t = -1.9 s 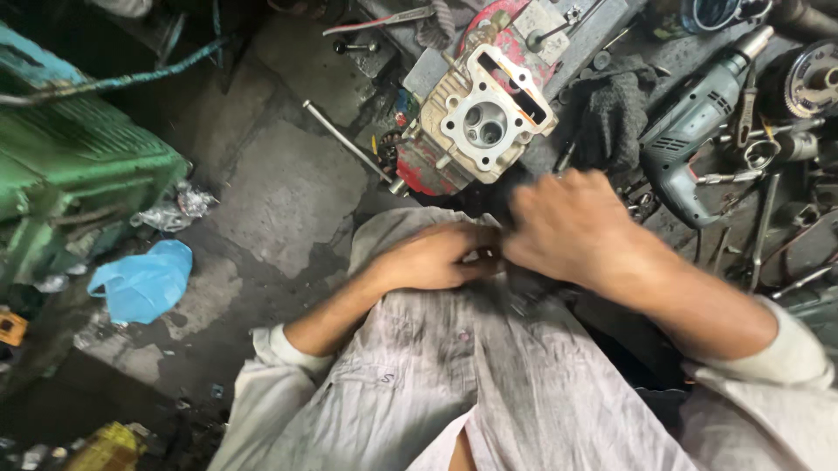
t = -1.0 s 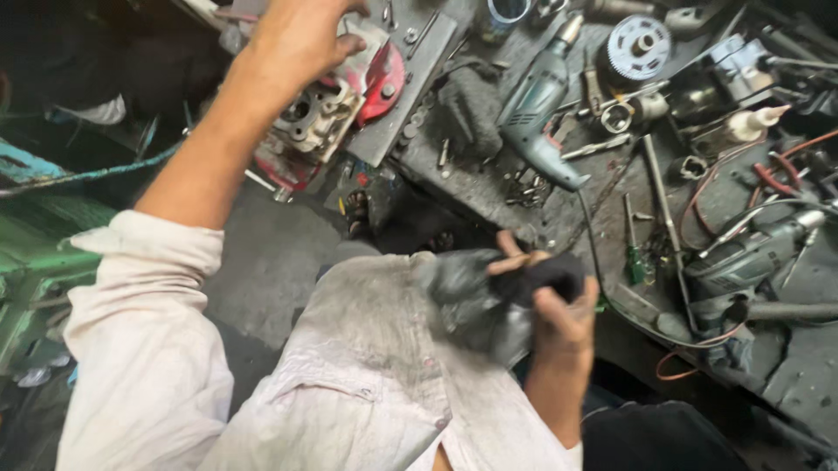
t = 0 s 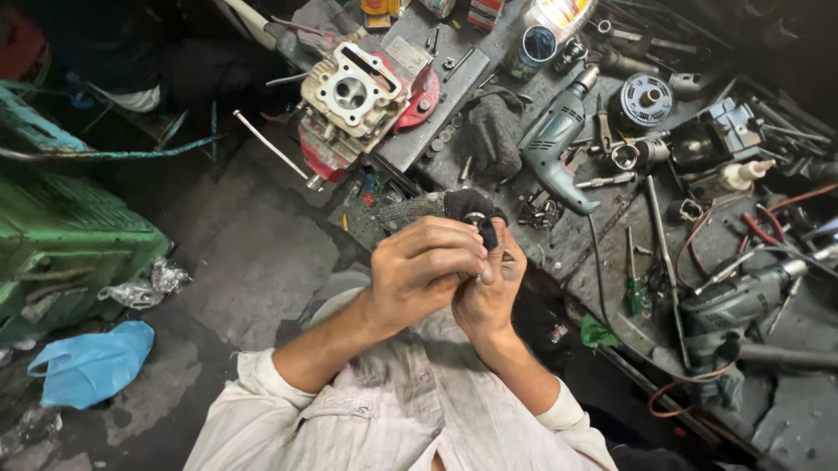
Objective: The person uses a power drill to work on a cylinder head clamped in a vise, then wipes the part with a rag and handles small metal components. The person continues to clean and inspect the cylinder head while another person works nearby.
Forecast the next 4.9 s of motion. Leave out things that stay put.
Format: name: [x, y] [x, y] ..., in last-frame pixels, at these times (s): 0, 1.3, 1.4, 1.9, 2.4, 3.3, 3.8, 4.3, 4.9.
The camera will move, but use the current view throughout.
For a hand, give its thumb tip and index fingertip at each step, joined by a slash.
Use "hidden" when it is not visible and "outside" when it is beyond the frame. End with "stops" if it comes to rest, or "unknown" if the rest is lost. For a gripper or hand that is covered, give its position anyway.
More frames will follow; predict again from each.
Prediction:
dark grey glove used as a rag: [443, 212] [357, 262] [360, 259] [401, 226] [457, 210] [412, 304] [392, 301] [429, 284] [459, 271]
steel engine valve: [475, 222] [360, 302] [363, 301] [398, 253] [450, 240] [423, 285] [395, 288] [437, 282] [458, 270]
left hand: [474, 268]/[479, 257] [335, 334]/[323, 343] [343, 336]/[335, 340] [394, 308]/[388, 294] [430, 278]/[425, 276] [367, 331]/[384, 328] [364, 310]/[384, 296] [405, 277]/[416, 253] [430, 279]/[435, 258]
right hand: [499, 233]/[476, 238] [383, 313]/[386, 287] [375, 315]/[388, 280] [407, 265]/[427, 245] [455, 256]/[481, 231] [420, 298]/[414, 283] [395, 310]/[395, 305] [448, 288]/[451, 267] [447, 271]/[452, 264]

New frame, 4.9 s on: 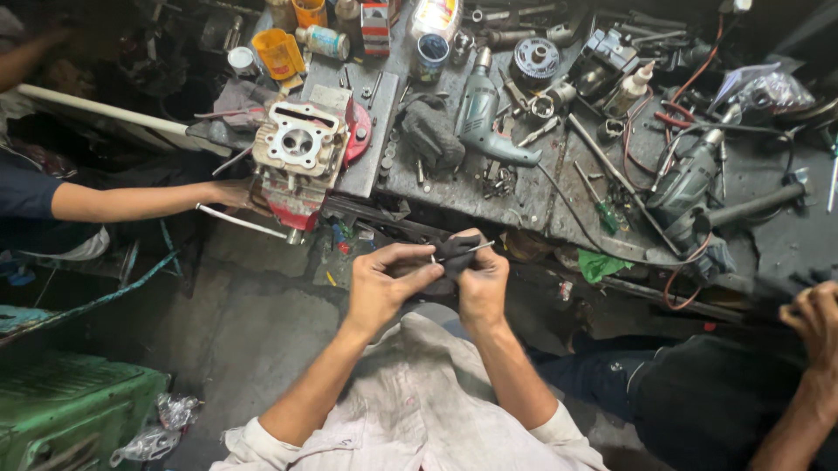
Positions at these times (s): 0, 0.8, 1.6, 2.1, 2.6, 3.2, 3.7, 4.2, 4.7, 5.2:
dark grey glove used as a rag: [457, 255] [411, 352] [503, 273] [543, 272] [495, 258] [483, 240] [436, 274] [404, 294] [453, 76] [443, 97]
steel engine valve: [456, 254] [436, 313] [553, 272] [599, 269] [486, 252] [499, 246] [443, 262] [389, 279] [331, 303] [363, 339]
left hand: [436, 271]/[432, 252] [417, 322]/[412, 295] [433, 340]/[432, 302] [448, 352]/[443, 330] [486, 281]/[478, 271] [493, 279]/[500, 282] [428, 289]/[450, 284] [372, 287]/[375, 267] [321, 312]/[313, 293] [363, 349]/[360, 328]
right hand: [447, 261]/[448, 252] [431, 304]/[416, 293] [565, 264]/[561, 248] [597, 267]/[598, 249] [495, 257]/[495, 258] [513, 243]/[501, 235] [451, 257]/[435, 245] [404, 287]/[405, 286] [457, 93]/[461, 77] [373, 352]/[352, 302]

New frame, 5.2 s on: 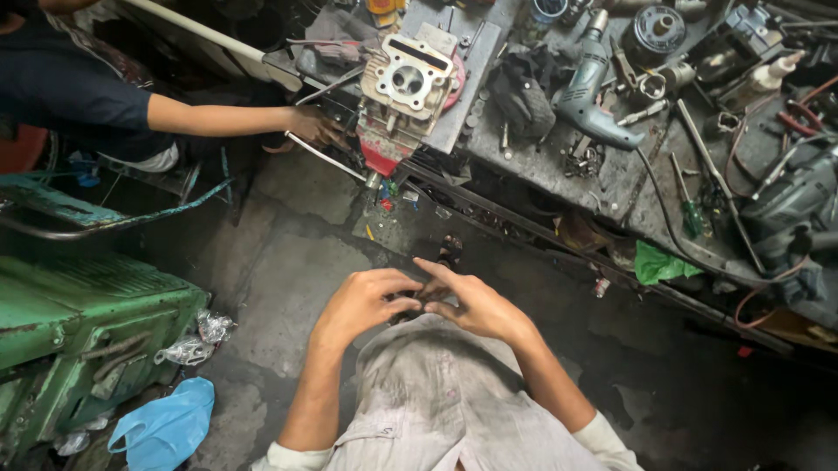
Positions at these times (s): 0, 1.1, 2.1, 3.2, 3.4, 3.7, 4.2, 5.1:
steel engine valve: [419, 296] [508, 140] [436, 106] [430, 102] [430, 103] [431, 107] [432, 104] [450, 138]
left hand: [418, 305]/[417, 284] [486, 247]/[472, 226] [473, 204]/[471, 196] [439, 171]/[447, 161] [441, 173]/[447, 162] [441, 170]/[446, 160] [443, 171]/[448, 165] [443, 174]/[451, 169]
right hand: [427, 310]/[414, 258] [516, 134]/[520, 115] [441, 105]/[440, 86] [463, 102]/[432, 90] [462, 113]/[431, 98] [460, 120]/[437, 108] [462, 119]/[436, 103] [469, 117]/[439, 87]

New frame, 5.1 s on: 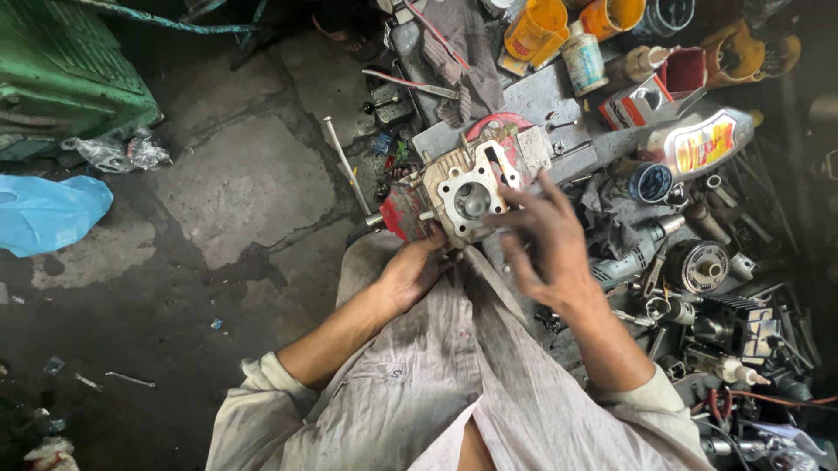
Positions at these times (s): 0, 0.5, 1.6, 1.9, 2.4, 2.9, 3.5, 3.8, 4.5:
right hand: [496, 238]/[495, 192] [500, 250]/[498, 203] [514, 274]/[486, 206] [509, 276]/[489, 196] [564, 261]/[518, 206] [515, 238]/[502, 195] [543, 241]/[539, 148] [556, 242]/[549, 162] [542, 259]/[509, 213]

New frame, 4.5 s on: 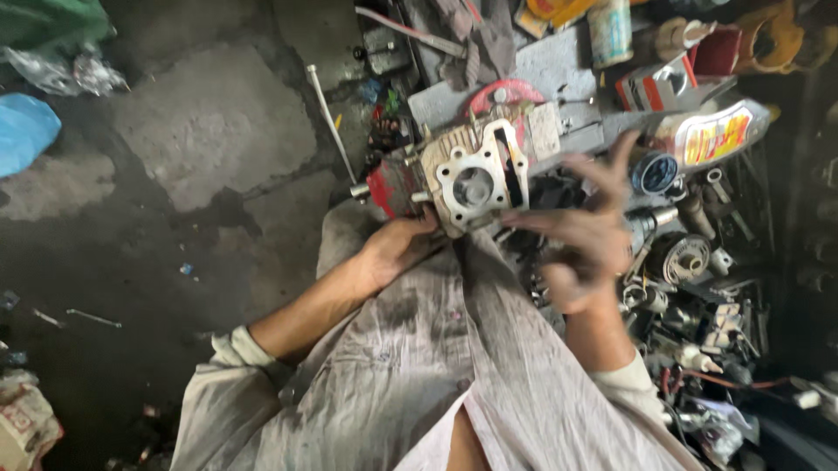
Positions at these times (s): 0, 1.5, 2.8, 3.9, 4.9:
left hand: [437, 216]/[449, 211] [429, 218]/[439, 209] [423, 174]/[434, 171] [387, 119]/[401, 111] [431, 116]/[426, 40]
right hand: [539, 255]/[509, 201] [508, 257]/[485, 194] outside [563, 84]/[564, 63] [566, 154]/[590, 145]

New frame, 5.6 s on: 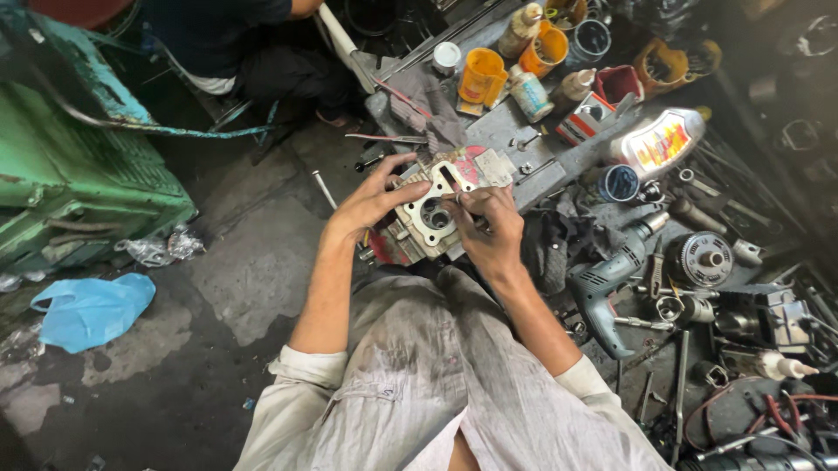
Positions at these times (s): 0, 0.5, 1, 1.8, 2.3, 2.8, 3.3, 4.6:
left hand: [424, 189]/[416, 156] [424, 190]/[418, 161] [422, 189]/[424, 173] [420, 185]/[413, 164] [419, 182]/[407, 158] [420, 180]/[401, 152] [420, 180]/[397, 149] [417, 179]/[391, 155]
right hand: [448, 203]/[466, 204] [454, 203]/[462, 209] [438, 233]/[438, 219] [433, 258]/[435, 212] [446, 252]/[444, 210] [443, 245]/[438, 212] [451, 244]/[448, 205] [447, 249]/[445, 208]

